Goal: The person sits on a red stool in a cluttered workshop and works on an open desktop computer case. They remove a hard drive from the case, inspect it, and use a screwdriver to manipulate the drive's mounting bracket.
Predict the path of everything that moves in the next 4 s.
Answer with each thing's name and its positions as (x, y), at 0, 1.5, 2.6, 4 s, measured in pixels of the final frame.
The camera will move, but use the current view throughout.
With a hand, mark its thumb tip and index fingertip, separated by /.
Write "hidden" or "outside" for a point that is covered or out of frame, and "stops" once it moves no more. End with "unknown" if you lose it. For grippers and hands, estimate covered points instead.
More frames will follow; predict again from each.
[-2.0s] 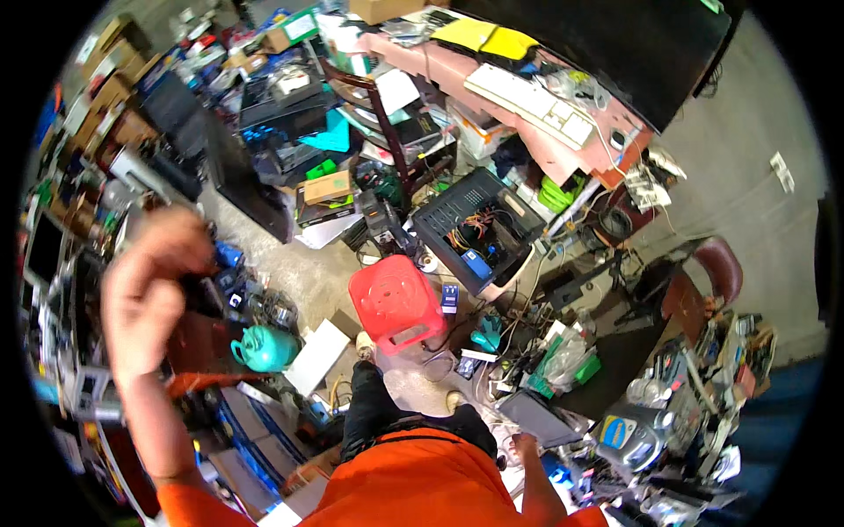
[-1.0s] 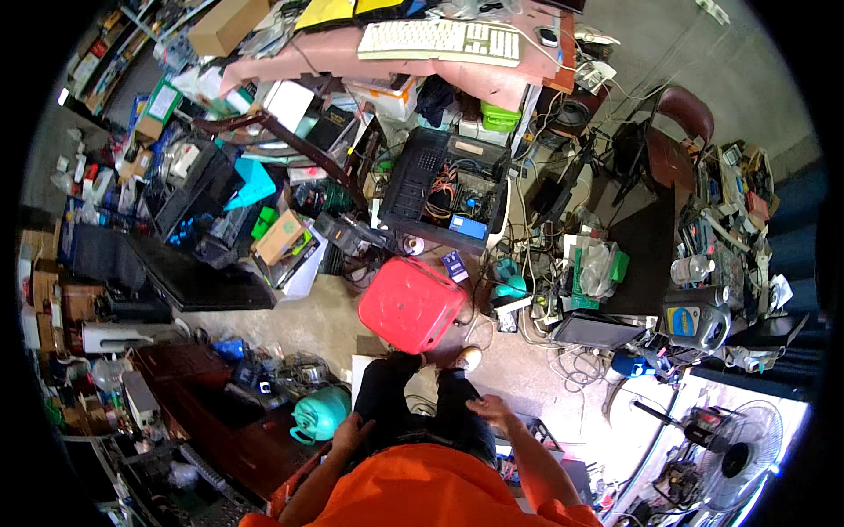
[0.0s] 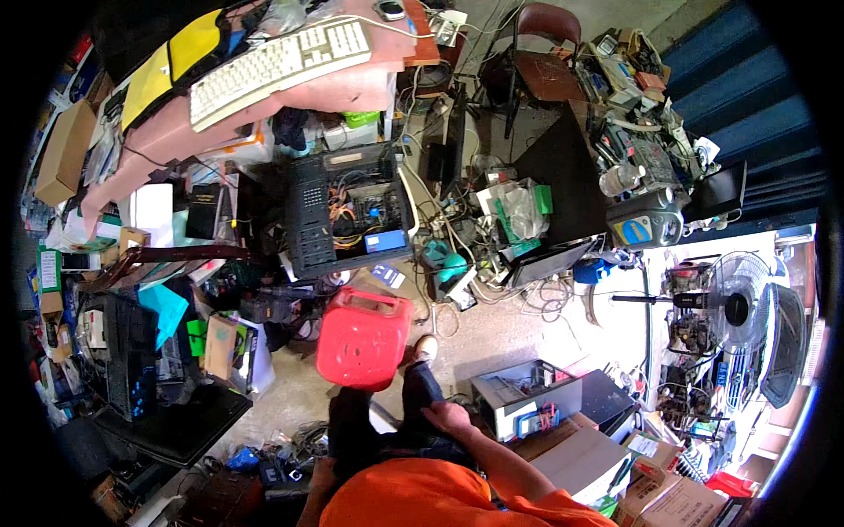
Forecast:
left hand: (345, 465)/(343, 466) (308, 416)/(305, 418) (299, 393)/(297, 393) (405, 280)/(398, 293)
right hand: (421, 411)/(434, 414) (403, 414)/(413, 414) (414, 440)/(412, 443) (574, 117)/(576, 117)

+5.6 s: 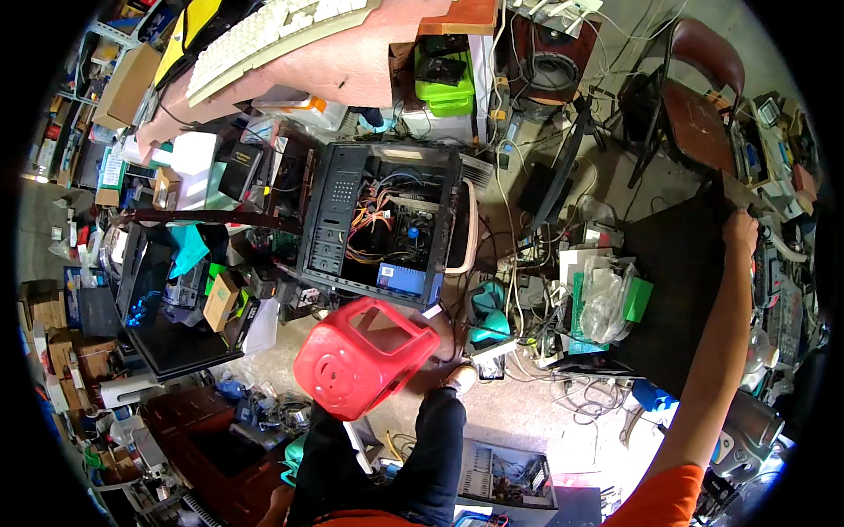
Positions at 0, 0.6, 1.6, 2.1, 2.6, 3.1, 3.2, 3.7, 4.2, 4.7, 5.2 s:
red plastic stool: (361, 357) (361, 357) (361, 357) (361, 357) (361, 357) (378, 368) (387, 370) (393, 379) (394, 372) (372, 347) (382, 342)
small blue and white box: (427, 311) (427, 311) (427, 311) (427, 311) (427, 311) (427, 311) (427, 311) (427, 311) (427, 311) (420, 290) (503, 333)
left hand: (295, 488)/(292, 491) (295, 483)/(293, 488) (298, 483)/(297, 487) (286, 482)/(285, 485) (275, 415)/(272, 416) (320, 357)/(331, 364) (326, 359)/(334, 367) (326, 368)/(332, 373) (318, 360)/(320, 360) (312, 331)/(312, 326) (357, 348)/(357, 337)
right hand: (735, 215)/(738, 216) (738, 218)/(740, 220) (742, 215)/(748, 216) (732, 195)/(745, 198) (541, 337)/(542, 337) (437, 384)/(428, 383) (445, 378)/(436, 378) (448, 369)/(441, 382) (452, 313)/(457, 310) (438, 298)/(441, 293) (513, 362)/(521, 365)

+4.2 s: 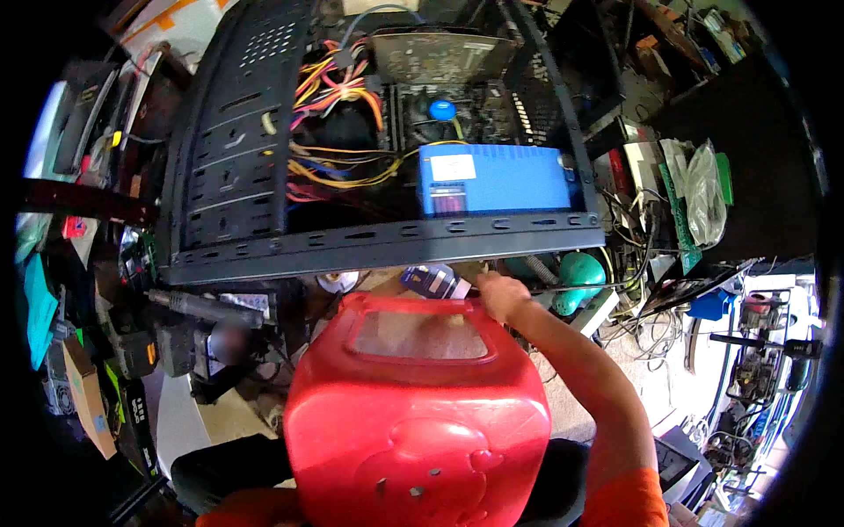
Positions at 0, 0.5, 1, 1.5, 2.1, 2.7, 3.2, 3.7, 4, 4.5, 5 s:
red plastic stool: (417, 422) (369, 397) (394, 388) (392, 360) (428, 370) stops
small blue and white box: (435, 281) (432, 271) (615, 287) (630, 261) (643, 276) stops
black-handled screwdriver: hidden hidden hidden hidden (665, 216) outside (343, 9) (336, 10) hidden hidden hidden
left hand: (292, 456)/(294, 452) (259, 416)/(256, 403) (388, 432)/(381, 410) (402, 419)/(387, 406) (388, 332)/(376, 317) (327, 36)/(334, 33) (334, 46)/(333, 45) (333, 46)/(340, 39) (332, 49)/(336, 41) stops
right hand: (486, 297)/(488, 290) (469, 275)/(470, 267) (637, 326)/(642, 327) (639, 304)/(649, 305) (673, 242)/(664, 205) (327, 5)/(362, 13) (322, 20)/(354, 30) (318, 22)/(353, 27) (311, 13)/(357, 15) (323, 23)/(343, 12) (315, 29)/(327, 16)

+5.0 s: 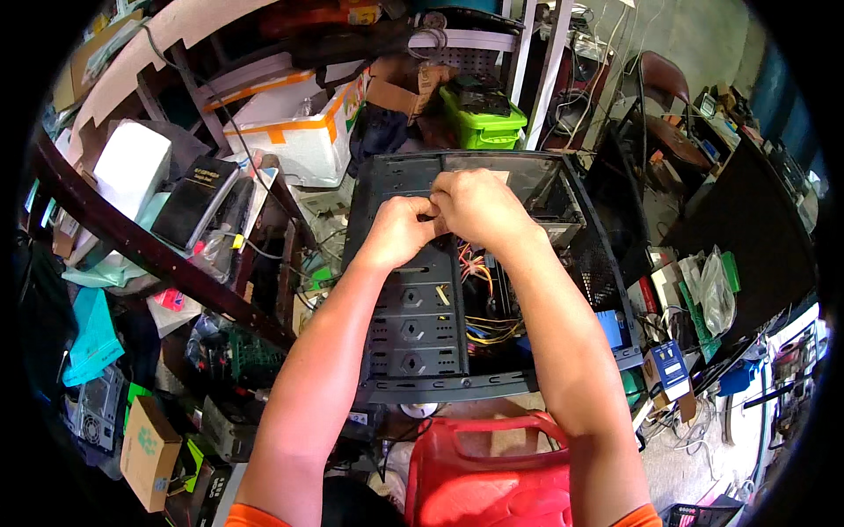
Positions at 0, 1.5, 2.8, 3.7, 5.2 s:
left hand: (446, 225)/(442, 217) (439, 238)/(437, 225) (414, 210)/(421, 200) (432, 201)/(434, 197) (441, 199)/(436, 190)
right hand: (440, 209)/(446, 197) (443, 206)/(453, 199) (460, 169)/(465, 175) (444, 175)/(458, 174) (436, 185)/(448, 163)

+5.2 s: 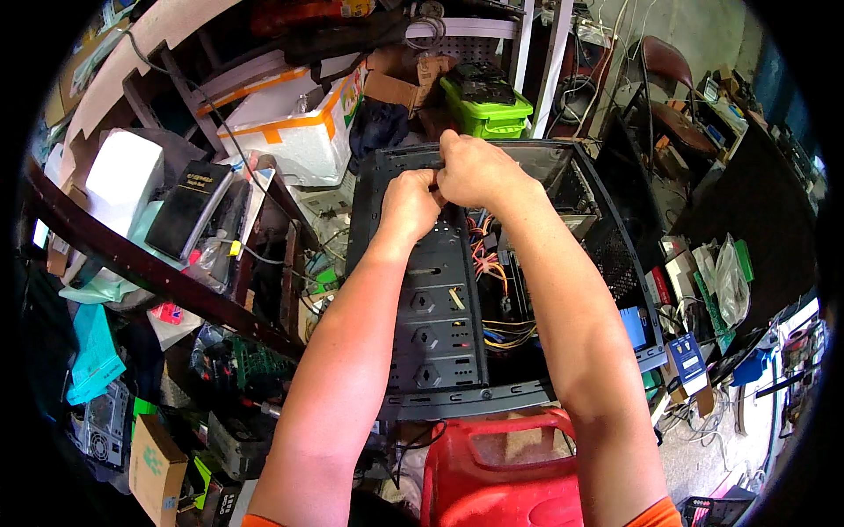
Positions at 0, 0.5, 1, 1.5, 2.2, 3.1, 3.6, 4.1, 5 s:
black-handled screwdriver: hidden hidden hidden hidden hidden hidden (451, 163) (462, 158) (411, 166)
left hand: (449, 193)/(443, 185) (444, 200)/(437, 191) (445, 201)/(437, 192) (444, 199)/(436, 190) (434, 198)/(436, 188) (442, 203)/(437, 192) (441, 196)/(441, 189) (420, 194)/(418, 193) (389, 198)/(395, 190)
right hand: (443, 178)/(455, 155) (445, 179)/(453, 161) (455, 181)/(457, 160) (455, 180)/(455, 163) (447, 179)/(449, 157) (446, 177)/(455, 156) (458, 154)/(467, 151) (469, 144)/(475, 143) (399, 163)/(417, 169)

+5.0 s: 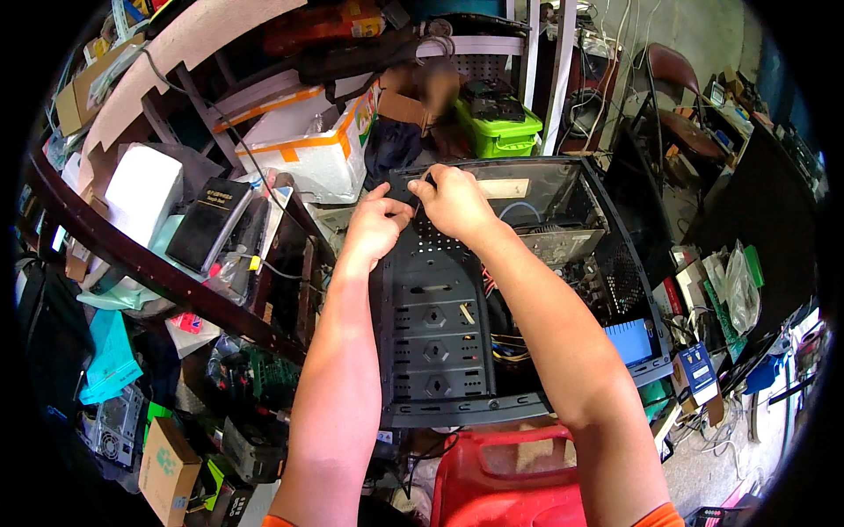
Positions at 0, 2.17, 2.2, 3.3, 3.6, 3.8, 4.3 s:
black-handled screwdriver: (425, 186) (406, 189) (405, 189) (411, 189) (412, 193) (418, 187) (485, 193)
left hand: (405, 216)/(410, 208) (419, 220)/(414, 213) (419, 219)/(414, 212) (419, 222)/(414, 212) (418, 222)/(414, 211) (422, 220)/(419, 215) (422, 212)/(402, 206)
right hand: (414, 183)/(431, 188) (412, 199)/(421, 187) (411, 199)/(420, 186) (413, 199)/(423, 183) (412, 193)/(424, 188) (421, 177)/(431, 173) (484, 173)/(491, 179)

